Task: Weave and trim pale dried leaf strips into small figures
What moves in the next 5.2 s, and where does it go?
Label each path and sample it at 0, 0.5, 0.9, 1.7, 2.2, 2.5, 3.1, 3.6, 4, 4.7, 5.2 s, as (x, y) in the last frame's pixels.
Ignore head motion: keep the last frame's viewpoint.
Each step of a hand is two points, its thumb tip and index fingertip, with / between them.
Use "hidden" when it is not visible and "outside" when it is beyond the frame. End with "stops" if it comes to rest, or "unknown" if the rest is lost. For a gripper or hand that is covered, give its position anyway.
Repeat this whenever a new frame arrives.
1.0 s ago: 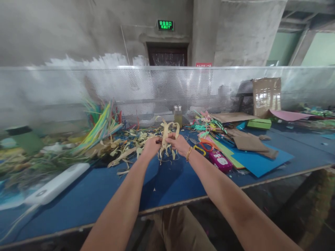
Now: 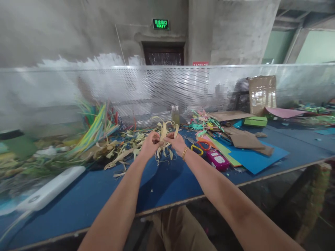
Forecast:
pale dried leaf figure: (164, 135) (161, 136) (167, 136) (166, 136) (163, 135) (163, 135) (163, 135) (163, 133) (163, 134) (147, 130) (138, 127)
yellow and red handled scissors: (197, 146) (197, 146) (197, 146) (197, 146) (197, 146) (197, 146) (197, 146) (197, 146) (197, 146) (193, 150) (180, 145)
left hand: (164, 143)/(163, 140) (160, 141)/(162, 142) (167, 145)/(166, 148) (164, 144)/(163, 148) (161, 142)/(162, 145) (160, 145)/(163, 144) (163, 145)/(164, 145) (163, 144)/(163, 145) (164, 143)/(162, 147) (153, 134)/(152, 137) (145, 132)/(146, 134)
right hand: (164, 139)/(168, 138) (174, 131)/(171, 134) (172, 128)/(169, 136) (170, 135)/(172, 133) (166, 138)/(169, 139) (163, 140)/(167, 138) (164, 142)/(167, 139) (164, 139)/(167, 138) (164, 139)/(165, 141) (195, 145)/(196, 143) unknown

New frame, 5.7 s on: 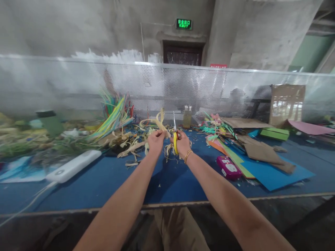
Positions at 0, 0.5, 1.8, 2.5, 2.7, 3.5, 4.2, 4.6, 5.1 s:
pale dried leaf figure: (161, 125) (162, 125) (151, 126) (155, 127) (155, 127) (155, 126) (163, 128) (170, 134) (172, 133)
yellow and red handled scissors: (175, 137) (179, 137) (175, 141) (175, 141) (175, 141) (188, 144) (197, 146) (204, 146) (204, 146)
left hand: (166, 132)/(166, 135) (167, 132)/(166, 134) (157, 128)/(155, 130) (160, 129)/(157, 131) (160, 129)/(157, 131) (161, 129)/(158, 131) (167, 132)/(164, 135) (174, 139)/(171, 141) (171, 139)/(171, 138)
right hand: (171, 137)/(174, 131) (173, 137)/(176, 131) (170, 143)/(171, 140) stops

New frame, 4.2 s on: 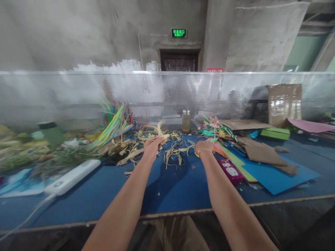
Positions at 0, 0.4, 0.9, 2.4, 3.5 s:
pale dried leaf figure: (161, 134) (169, 139) (170, 139) (164, 140) (178, 133)
left hand: (165, 137)/(162, 141) (172, 145)/(170, 146) (169, 145)/(169, 143) (167, 138)/(167, 140) (162, 137)/(160, 140)
right hand: (195, 146)/(197, 147) (174, 144)/(171, 143) (174, 143)/(175, 143) (170, 151)/(173, 145) (179, 143)/(184, 140)

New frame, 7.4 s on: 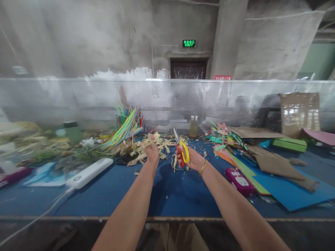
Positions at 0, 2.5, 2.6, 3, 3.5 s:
yellow and red handled scissors: (181, 147) (182, 152) (183, 150) (180, 154) (180, 154)
right hand: (179, 147)/(177, 148) (173, 151)/(176, 153) (175, 149)/(177, 150) (173, 154)/(175, 152) (172, 153)/(174, 153)

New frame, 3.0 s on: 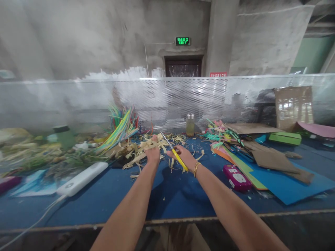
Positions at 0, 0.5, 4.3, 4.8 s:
pale dried leaf figure: (154, 144) (155, 143) (156, 142) (161, 143)
yellow and red handled scissors: (175, 154) (176, 154) (189, 154) (199, 154)
left hand: (153, 141)/(155, 139) (155, 141)/(153, 135) (159, 138)/(162, 141) unknown
right hand: (169, 154)/(171, 152) (168, 154)/(170, 153) (190, 153)/(191, 156) (201, 153)/(203, 152)

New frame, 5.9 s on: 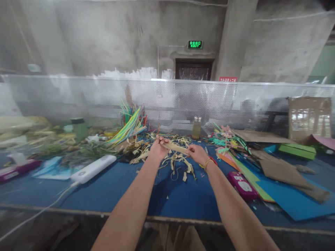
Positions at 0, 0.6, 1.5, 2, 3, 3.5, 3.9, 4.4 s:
pale dried leaf figure: (176, 148) (190, 138) (177, 142) (178, 142) (179, 141) (185, 142) (183, 142) (182, 143)
left hand: (160, 135)/(162, 140) (168, 137)/(168, 143) (181, 146)/(183, 146) (183, 146)/(180, 147) (182, 148)/(178, 147) (184, 152)/(182, 148) (184, 151)/(182, 148) (181, 151)/(180, 149)
right hand: (186, 152)/(187, 154) (192, 145)/(193, 147) (182, 151)/(182, 153) (183, 149)/(183, 152) stops

